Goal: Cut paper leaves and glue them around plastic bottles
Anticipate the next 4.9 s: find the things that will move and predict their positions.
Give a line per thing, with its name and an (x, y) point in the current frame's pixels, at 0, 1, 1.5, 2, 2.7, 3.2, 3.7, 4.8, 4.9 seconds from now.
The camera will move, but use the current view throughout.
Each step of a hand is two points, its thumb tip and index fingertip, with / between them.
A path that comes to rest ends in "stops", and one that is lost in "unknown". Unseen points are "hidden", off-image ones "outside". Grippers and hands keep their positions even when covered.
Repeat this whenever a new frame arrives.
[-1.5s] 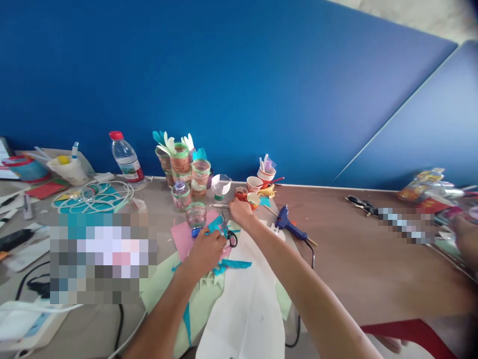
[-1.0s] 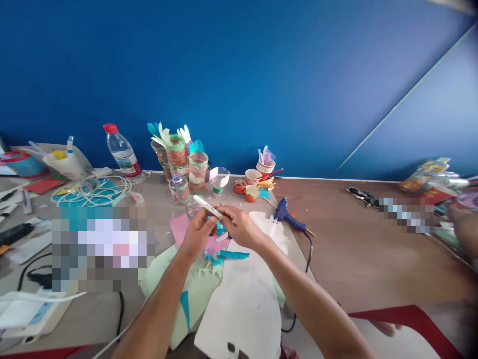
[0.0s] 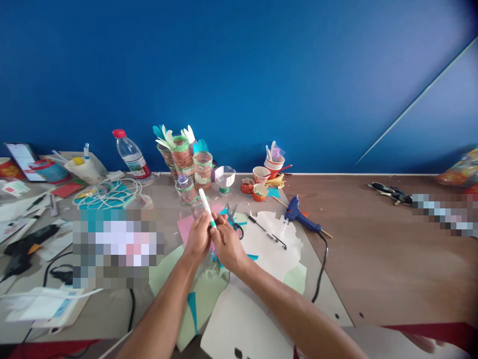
white marker with green band: (207, 208) (184, 204) (221, 213) (237, 225) (265, 199) (256, 202) (247, 229) (249, 233) (248, 233)
white marker cap: hidden (221, 219) hidden hidden (240, 225) stops
left hand: (211, 212)/(215, 219) (182, 200)/(189, 208) (222, 214)/(227, 223) (238, 229)/(241, 243) (223, 217)/(225, 217) (230, 257)/(234, 245) (231, 261)/(234, 247) (227, 258)/(231, 252) (227, 258)/(230, 252)
right hand: (213, 228)/(214, 242) (222, 220)/(215, 228) (237, 207)/(233, 212) (244, 206)/(239, 206) (262, 196)/(265, 198) (253, 196)/(245, 192) (235, 229)/(234, 226) (236, 231)/(232, 230) (236, 232)/(232, 231)

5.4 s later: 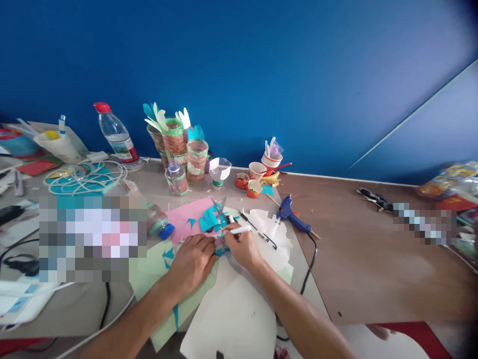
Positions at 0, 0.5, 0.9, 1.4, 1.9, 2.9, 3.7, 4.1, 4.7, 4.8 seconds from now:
white marker with green band: (239, 230) (237, 231) (237, 232) (237, 231) (242, 232) (240, 234) (241, 232) (249, 226) (243, 221) (242, 220)
right hand: (226, 231)/(221, 233) (225, 232)/(219, 234) (225, 232)/(220, 236) (226, 231)/(221, 234) (232, 233)/(224, 232) (232, 237)/(224, 238) (233, 235)/(225, 236) (241, 219)/(239, 207) (248, 222)/(239, 206) (247, 219)/(239, 207)

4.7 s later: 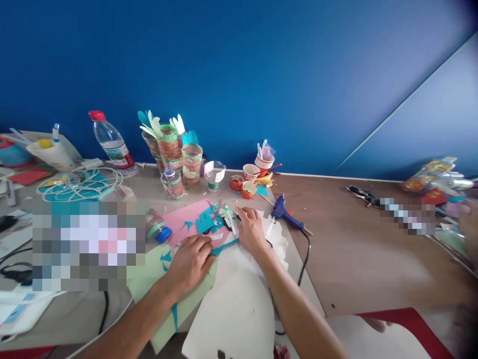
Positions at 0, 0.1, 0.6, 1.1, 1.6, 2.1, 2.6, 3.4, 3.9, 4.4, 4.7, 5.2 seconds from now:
white marker with green band: (238, 221) (237, 220) (232, 216) (232, 216) (232, 216) (232, 216) (232, 216) (232, 216) (232, 216) (232, 216) (225, 206) (214, 221)
white marker cap: (228, 221) (228, 221) (228, 221) (228, 221) (228, 221) (228, 221) (228, 221) (212, 220) (202, 219) (191, 222) stops
small pale pink paper strip: (217, 236) (217, 237) (214, 237) (217, 236) (215, 235) (203, 203) (199, 205) (197, 209) (198, 207) (192, 205) stops
left hand: (213, 253)/(215, 250) (213, 253)/(214, 250) (213, 252)/(214, 249) (211, 248)/(213, 240) (215, 238)/(212, 238) (201, 206)/(197, 208) (196, 208)/(194, 210) (195, 210)/(194, 213) (199, 212)/(197, 213) (194, 209)/(189, 212) stops
right hand: (244, 222)/(235, 208) (242, 219)/(235, 208) (222, 240)/(215, 237) (227, 235)/(222, 236) (226, 233)/(220, 234) (249, 214)/(242, 210) (246, 216)/(241, 212) (230, 219)/(229, 221) (202, 219)/(202, 226) (229, 218)/(228, 215) (235, 213)/(232, 212) (223, 222)/(218, 221)

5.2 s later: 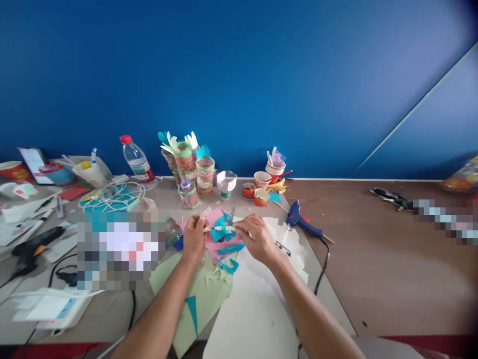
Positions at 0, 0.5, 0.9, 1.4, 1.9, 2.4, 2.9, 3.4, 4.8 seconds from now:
white marker with green band: (229, 228) (225, 231) (226, 234) (234, 222) (249, 205) (259, 208) stops
black-handled scissors: (229, 220) (229, 220) (229, 220) (229, 220) (229, 220) (233, 223) (234, 218) (223, 221) (225, 232)
small pale pink paper strip: (205, 212) (210, 215) (210, 215) (210, 214) (219, 219) (218, 225) (210, 213) (219, 222) (219, 223)
left hand: (206, 215)/(203, 221) (208, 217)/(208, 221) (215, 222)/(215, 223) (207, 219)/(207, 219) (217, 223)/(216, 224) (223, 227)/(223, 227) (209, 217)/(206, 218) (222, 227)/(220, 230) (215, 219)/(211, 224)
right hand: (237, 229)/(232, 229) (236, 229)/(231, 230) (234, 231)/(228, 236) (240, 224)/(236, 223) (257, 215)/(251, 209) (241, 228)/(237, 228) (249, 214)/(242, 214) (233, 225)/(229, 223) (224, 243)/(223, 232)

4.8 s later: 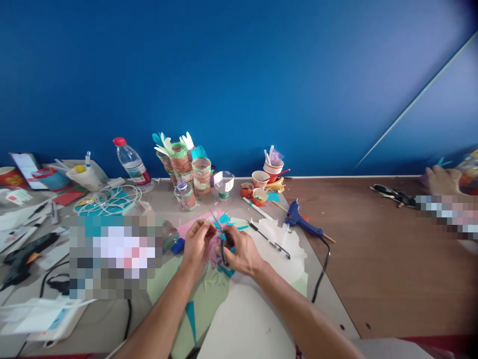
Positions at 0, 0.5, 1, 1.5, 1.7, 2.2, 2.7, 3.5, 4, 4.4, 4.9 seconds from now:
black-handled scissors: (222, 234) (222, 234) (223, 231) (220, 234) (219, 235) (214, 235) (207, 240) (201, 242) (204, 238) (203, 241) (200, 241)
small pale pink paper strip: (216, 225) (215, 223) (218, 222) (216, 223) (217, 221) (215, 221) (208, 222) (205, 223) (209, 216) (209, 223) (209, 223)
left hand: (212, 222)/(208, 226) (216, 224)/(213, 229) (219, 226)/(217, 232) (216, 226)/(215, 232) (216, 225)/(214, 231) (213, 224)/(212, 230) (205, 221)/(204, 226) (202, 218)/(203, 225) (212, 224)/(210, 228) (208, 222)/(207, 228) (208, 223)/(207, 229)
right hand: (222, 246)/(221, 234) (220, 244)/(222, 232) (220, 242)/(222, 231) (220, 243)/(220, 237) (220, 244)/(220, 238) (219, 244)/(220, 241) (217, 250)/(218, 246) (216, 253)/(218, 252) (217, 250)/(217, 246) (218, 252)/(218, 248) (214, 252)/(215, 250)

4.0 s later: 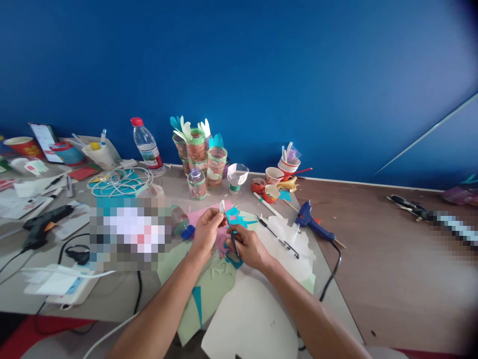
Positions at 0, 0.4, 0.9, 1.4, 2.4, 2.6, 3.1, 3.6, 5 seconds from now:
black-handled scissors: (229, 225) (228, 228) (228, 228) (230, 229) (234, 229) (235, 230) (234, 229) (234, 227) (249, 223)
small pale pink paper strip: (222, 205) (222, 213) (221, 213) (222, 214) (226, 213) (226, 214) (226, 214) (228, 215) hidden
left hand: (224, 214)/(222, 218) (220, 211)/(219, 217) (220, 213)/(219, 218) (220, 213)/(220, 218) (225, 216)/(224, 222) (226, 217)/(224, 222) (226, 217)/(225, 222) (227, 214)/(226, 221) (223, 234)/(231, 234)
right hand: (226, 240)/(226, 236) (227, 243)/(227, 238) (224, 241)/(225, 240) (229, 243)/(229, 242) (232, 239)/(232, 237) (231, 240)/(232, 239) (231, 239)/(232, 238) (230, 238)/(231, 237) (243, 225)/(244, 222)

